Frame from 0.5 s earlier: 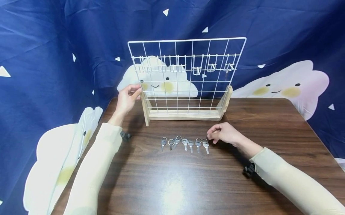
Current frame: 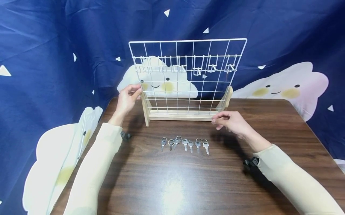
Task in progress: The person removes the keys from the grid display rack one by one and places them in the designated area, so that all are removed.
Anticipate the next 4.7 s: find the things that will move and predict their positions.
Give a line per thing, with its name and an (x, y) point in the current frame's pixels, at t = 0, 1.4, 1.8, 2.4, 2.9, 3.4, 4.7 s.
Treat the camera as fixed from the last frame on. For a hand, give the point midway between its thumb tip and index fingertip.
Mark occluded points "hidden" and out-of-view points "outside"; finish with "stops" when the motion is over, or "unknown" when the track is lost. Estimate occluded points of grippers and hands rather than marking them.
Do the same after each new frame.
silver key with ring: (227, 76) (227, 76) (227, 77) (227, 79) (230, 77) (232, 79) (216, 122)
right hand: (216, 120) (233, 80) (232, 75) (232, 75) (236, 77) (239, 79) (221, 120)

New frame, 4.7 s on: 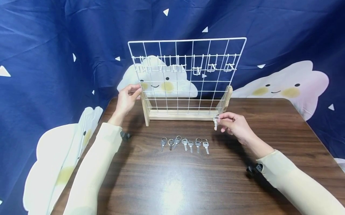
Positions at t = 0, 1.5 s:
silver key with ring: (216, 122) (212, 144)
right hand: (221, 120) (217, 141)

